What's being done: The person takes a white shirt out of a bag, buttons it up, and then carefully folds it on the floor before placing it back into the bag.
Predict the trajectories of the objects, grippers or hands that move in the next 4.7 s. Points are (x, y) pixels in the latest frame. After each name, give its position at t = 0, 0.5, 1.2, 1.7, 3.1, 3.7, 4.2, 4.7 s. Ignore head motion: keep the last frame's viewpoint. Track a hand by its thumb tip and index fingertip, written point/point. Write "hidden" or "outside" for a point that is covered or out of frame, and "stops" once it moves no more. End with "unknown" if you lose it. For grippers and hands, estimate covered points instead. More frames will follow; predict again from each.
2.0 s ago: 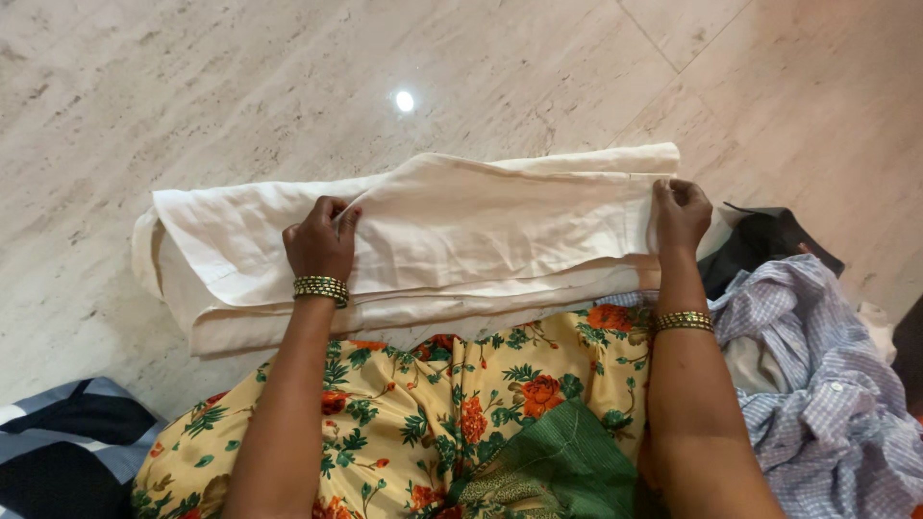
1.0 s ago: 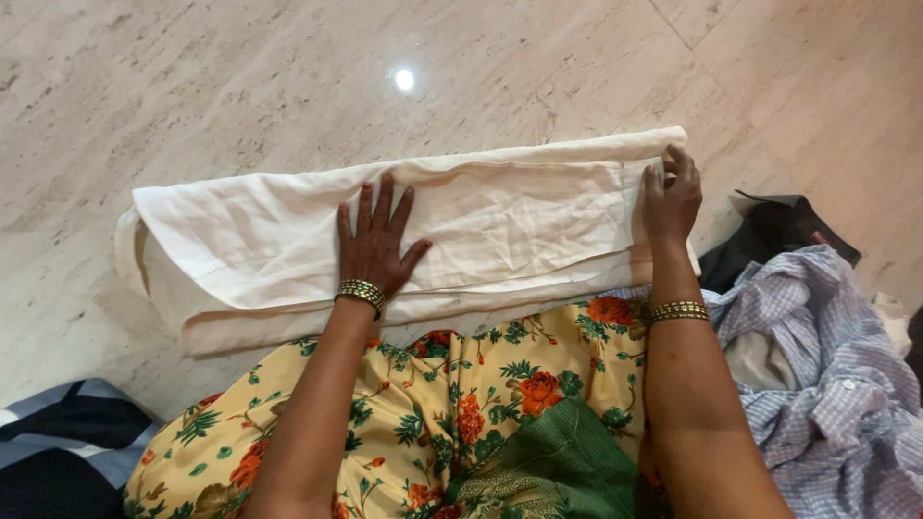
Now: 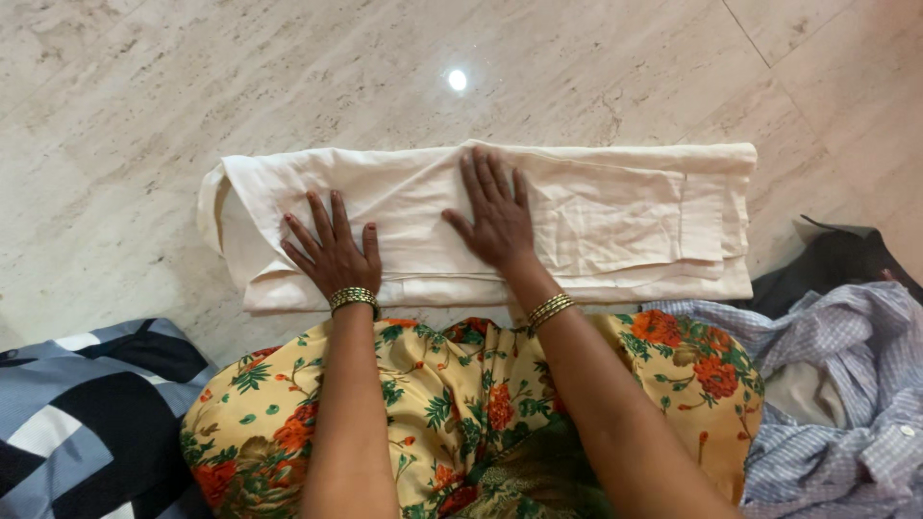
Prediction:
white collared shirt: (483, 231) (472, 221) (473, 229) (428, 232) (501, 216) (446, 229) (452, 228) (554, 237)
left hand: (370, 223)/(334, 193) (374, 220)/(338, 191) (480, 223)/(463, 190) (496, 191)/(524, 182) (516, 236)/(505, 213) (515, 219)/(484, 199) (437, 238)/(408, 215) (416, 249)/(385, 239)
right hand: (447, 211)/(469, 157) (592, 190)/(625, 145) (704, 212)/(730, 211) (641, 237)/(644, 197) (656, 228)/(684, 207) (599, 232)/(603, 214) (565, 246)/(585, 229) (668, 236)/(688, 215)

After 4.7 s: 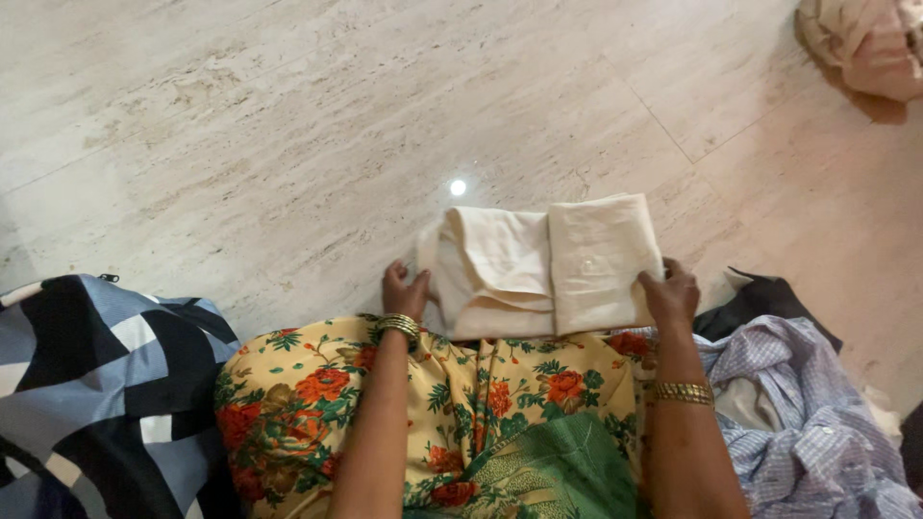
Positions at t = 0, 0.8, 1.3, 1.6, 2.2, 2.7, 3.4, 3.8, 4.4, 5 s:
white collared shirt: (541, 270) (489, 267) (478, 256) (478, 260) (492, 275) (488, 295) (481, 272) (481, 272) (488, 296) (478, 297)
left hand: (424, 271)/(397, 262) (455, 268)/(447, 269) (486, 270)/(462, 234) (488, 271)/(460, 237) (476, 313)/(471, 302) (473, 371)/(468, 369) (461, 334)/(451, 322) (432, 292)/(403, 283) (429, 288)/(412, 280) (425, 288)/(399, 271)
right hand: (634, 274)/(651, 259) (546, 281)/(556, 255) (469, 241)/(484, 202) (467, 245)/(479, 204) (466, 348)/(473, 304) (495, 309)/(505, 296) (514, 321)/(538, 289) (534, 308)/(552, 292) (559, 284)/(554, 276) (544, 280)/(554, 269)

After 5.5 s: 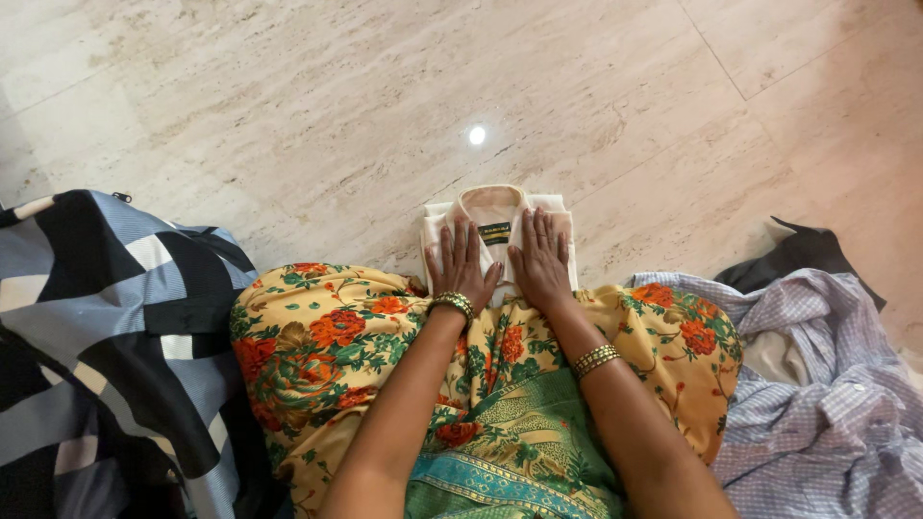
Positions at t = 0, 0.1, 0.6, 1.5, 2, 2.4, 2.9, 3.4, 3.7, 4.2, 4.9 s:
left hand: (499, 266)/(470, 221) (498, 264)/(471, 220) (500, 262)/(472, 217) (499, 262)/(475, 220) (481, 261)/(473, 264) (493, 289)/(484, 273) (494, 302)/(490, 262) (492, 301)/(490, 266) (501, 276)/(487, 254) (493, 270)/(496, 253) (488, 269)/(483, 260)
right hand: (511, 247)/(530, 211) (509, 245)/(527, 208) (505, 241)/(525, 203) (505, 244)/(522, 207) (537, 261)/(539, 245) (511, 299)/(509, 278) (507, 307)/(507, 276) (506, 316)/(506, 271) (508, 313)/(506, 267) (496, 312)/(507, 268) (496, 308)/(505, 265)

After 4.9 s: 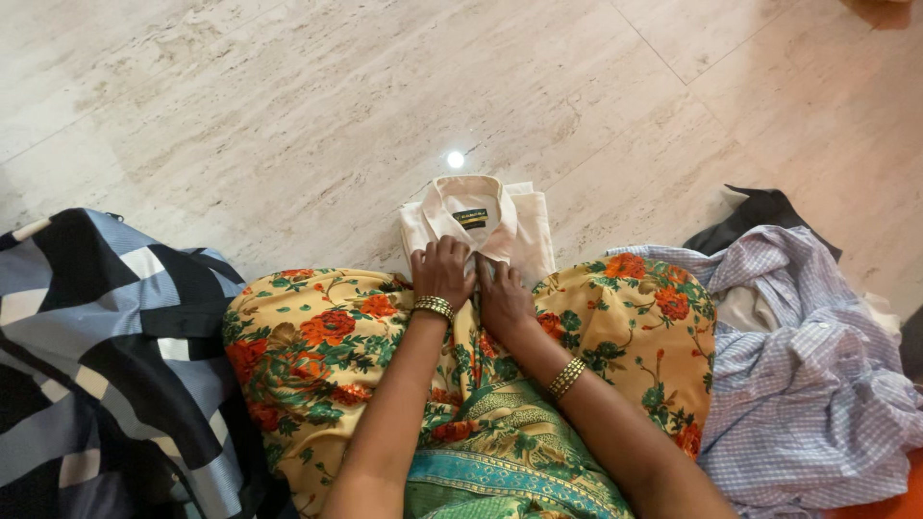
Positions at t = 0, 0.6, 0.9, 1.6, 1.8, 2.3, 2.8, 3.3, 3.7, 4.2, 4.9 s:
white collared shirt: (477, 234) (480, 233) (478, 232) (472, 223) (474, 221) (478, 234) (481, 228) (367, 273) (187, 266) (190, 415) (224, 400)
blue and black checkered bag: (115, 368) (115, 368) (115, 368) (115, 368) (115, 368) (115, 368) (115, 368) (115, 368) (189, 424) (156, 417) (242, 345)
left hand: (466, 257)/(461, 250) (479, 263)/(473, 258) (467, 266)/(474, 249) (470, 267)/(468, 241) (470, 267)/(467, 237) (452, 245)/(407, 233) (434, 244)/(417, 231) (227, 325)/(247, 285) (169, 426)/(161, 420) (2, 518)/outside (161, 395)/(102, 418)
right hand: (479, 296)/(483, 253) (483, 292)/(483, 254) (484, 290)/(483, 252) (483, 256)/(489, 224) (479, 247)/(487, 218) (479, 256)/(546, 208) (529, 243)/(525, 227) (439, 255)/(430, 214) (225, 283)/(216, 212) (226, 404)/(224, 376) (247, 386)/(220, 369)

